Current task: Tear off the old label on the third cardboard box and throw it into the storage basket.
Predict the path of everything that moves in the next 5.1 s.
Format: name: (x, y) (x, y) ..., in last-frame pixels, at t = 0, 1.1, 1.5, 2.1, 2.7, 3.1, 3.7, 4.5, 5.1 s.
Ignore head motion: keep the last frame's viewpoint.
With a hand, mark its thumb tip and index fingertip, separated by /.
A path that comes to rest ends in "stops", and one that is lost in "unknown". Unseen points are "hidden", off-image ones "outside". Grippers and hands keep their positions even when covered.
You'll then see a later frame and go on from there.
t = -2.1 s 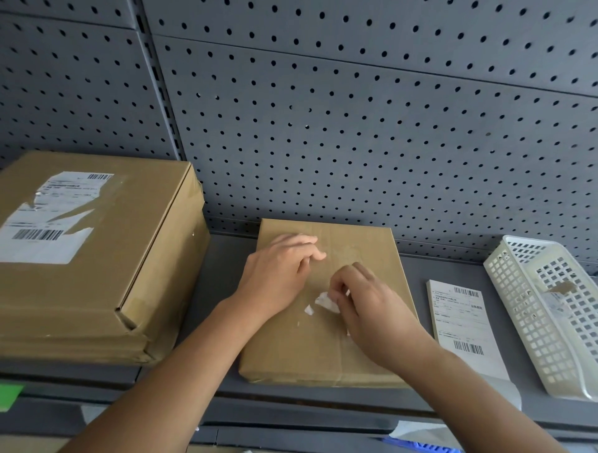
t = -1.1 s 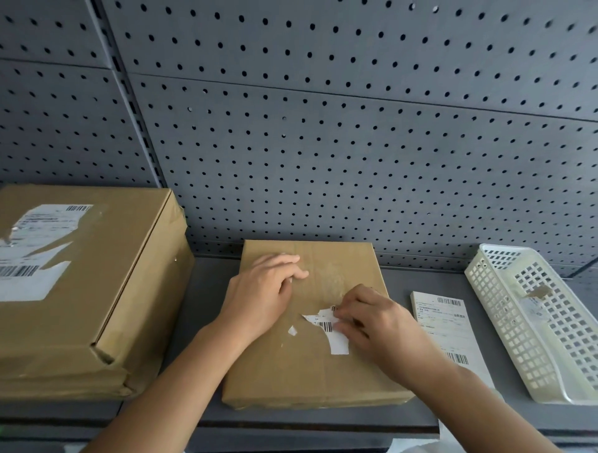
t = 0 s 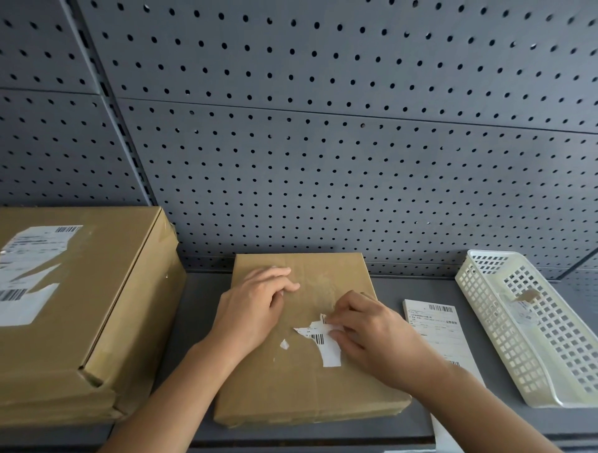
small torn label scrap: (325, 319) (528, 293) (514, 318) (521, 312) (513, 314) hidden hidden hidden hidden
right hand: (333, 331)/(325, 326) (537, 295)/(530, 294) (528, 323)/(526, 314) (542, 323)/(533, 323) (524, 327)/(510, 332) (535, 309)/(520, 304) (312, 337)/(296, 331) (326, 330)/(313, 318) (346, 332)/(338, 336)

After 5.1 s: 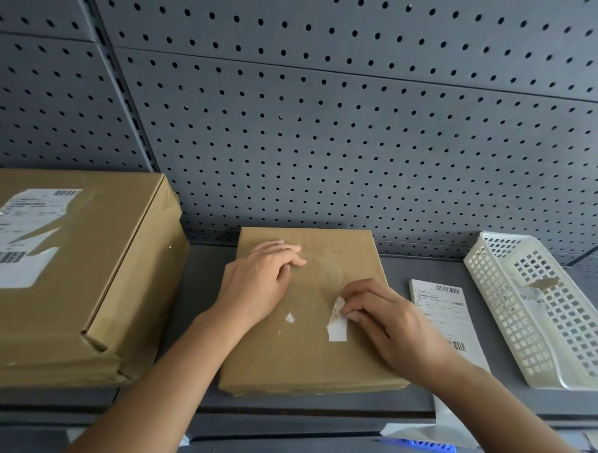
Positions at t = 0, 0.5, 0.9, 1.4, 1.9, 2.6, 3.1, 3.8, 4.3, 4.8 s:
torn old barcode label: (337, 319) (340, 324) (379, 326) (356, 298) (458, 281) (522, 294) hidden hidden hidden hidden
right hand: (354, 308)/(345, 313) (354, 305)/(339, 310) (395, 316)/(379, 318) (365, 301)/(351, 298) (477, 281)/(470, 279) (535, 307)/(527, 309) (538, 289)/(533, 282) (345, 324)/(330, 332) (343, 323)/(330, 328) (341, 326)/(331, 334)

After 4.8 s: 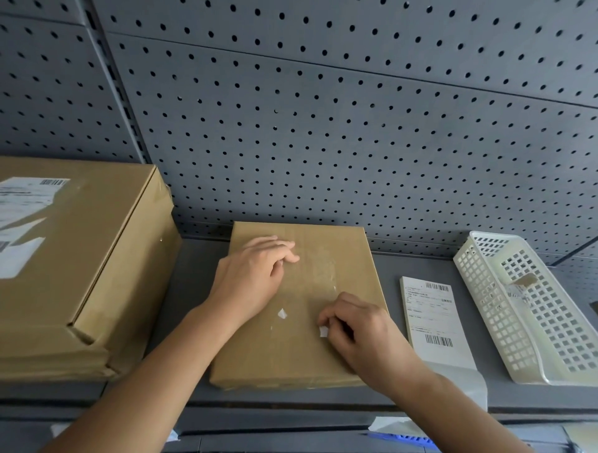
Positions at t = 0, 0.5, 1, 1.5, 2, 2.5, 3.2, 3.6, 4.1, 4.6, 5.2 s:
triangular white label scrap: (324, 332) (324, 332) (323, 332) (330, 332) (335, 319) (315, 315) (289, 310) hidden hidden hidden (288, 310)
right hand: (332, 321)/(323, 328) (336, 317)/(324, 322) (327, 330)/(323, 332) (335, 326)/(330, 327) (341, 319)/(339, 321) (281, 309)/(282, 309) (284, 313)/(281, 312) (285, 311)/(280, 311) (288, 316)/(285, 321) (291, 307)/(282, 312) (295, 308)/(285, 314)

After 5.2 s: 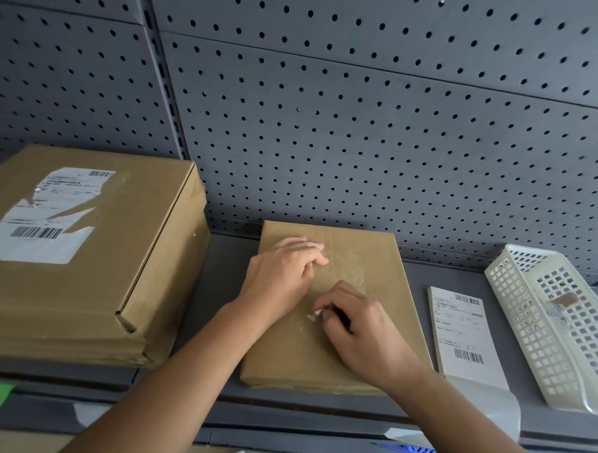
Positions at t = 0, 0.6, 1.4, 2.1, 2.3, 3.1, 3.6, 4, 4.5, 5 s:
triangular white label scrap: (318, 313) (319, 311) (323, 310) (333, 299) (328, 299) (479, 298) (553, 297) (546, 306) (549, 311) hidden
tiny white label scrap: (311, 317) (311, 316) (315, 318) (331, 302) (328, 299) (476, 297) (551, 297) (544, 306) (547, 311) hidden
right hand: (326, 312)/(315, 317) (322, 315)/(314, 317) (322, 317)/(321, 315) (327, 308)/(332, 305) (329, 305)/(326, 306) (484, 296)/(487, 298) (558, 301)/(551, 303) (566, 319)/(550, 323) (558, 325)/(562, 327) (571, 335)/(557, 329)

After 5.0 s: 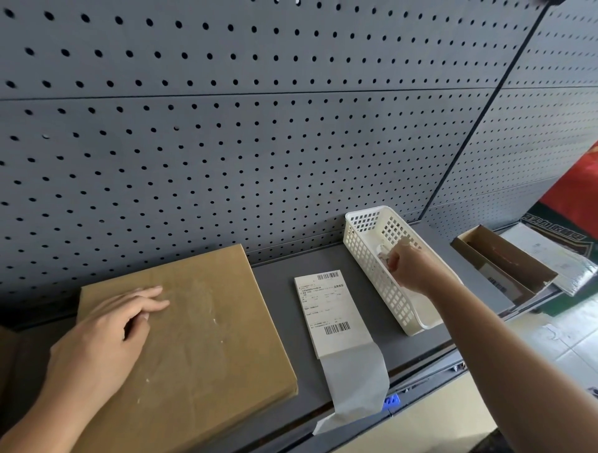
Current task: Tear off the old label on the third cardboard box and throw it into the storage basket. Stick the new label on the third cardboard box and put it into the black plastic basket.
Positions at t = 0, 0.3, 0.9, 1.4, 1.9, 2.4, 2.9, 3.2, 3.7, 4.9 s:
new white shipping label: (331, 312) (331, 312) (331, 312) (331, 312) (332, 289) (341, 281) (337, 281) (337, 282) (336, 281) (342, 277)
label strip with backing paper: (349, 358) (349, 358) (349, 358) (349, 358) (353, 352) (359, 349) (372, 360) (363, 358) (367, 362) (377, 361)
left hand: (141, 316)/(165, 303) (141, 317)/(165, 306) (148, 316)/(169, 305) (241, 322)/(255, 315) (326, 309)/(325, 318) (349, 288)/(349, 299) (350, 307)/(355, 306) (353, 315)/(360, 307) (349, 316)/(358, 318) (363, 303)/(362, 308)
right hand: (403, 270)/(394, 270) (402, 260)/(398, 269) (338, 290)/(333, 288) (341, 370)/(334, 345) (361, 305)/(356, 302) (363, 316)/(357, 308) (358, 318)/(353, 304) (360, 315)/(354, 306) (358, 309)/(349, 308) (358, 293)/(352, 295)

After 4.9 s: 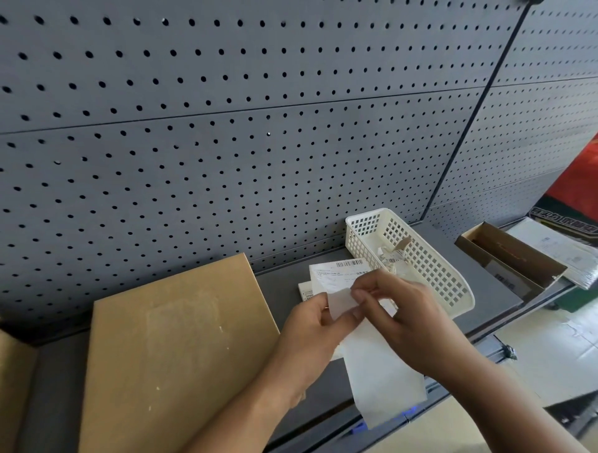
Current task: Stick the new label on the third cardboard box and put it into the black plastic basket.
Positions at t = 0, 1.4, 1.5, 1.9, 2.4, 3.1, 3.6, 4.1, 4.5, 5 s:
new white shipping label: (342, 280) (354, 284) (353, 281) (366, 266) (398, 245) (368, 236) (254, 274) (198, 317) (181, 329) (183, 343)
label strip with backing paper: (376, 360) (362, 350) (361, 349) (366, 345) (364, 362) (352, 357) stops
left hand: (362, 304)/(362, 310) (352, 295)/(357, 280) (349, 293)/(354, 279) (353, 299)/(358, 294) (355, 340)/(342, 345) (322, 288)/(327, 319) (213, 267)/(229, 270) (143, 297)/(161, 299) (132, 323)/(147, 317) (149, 327)/(132, 304)
right hand: (356, 294)/(351, 297) (374, 313)/(368, 272) (375, 312)/(370, 272) (386, 271)/(386, 277) (412, 222)/(404, 224) (392, 228)/(380, 225) (297, 283)/(284, 261) (245, 306)/(227, 284) (209, 315)/(215, 329) (213, 331)/(216, 337)

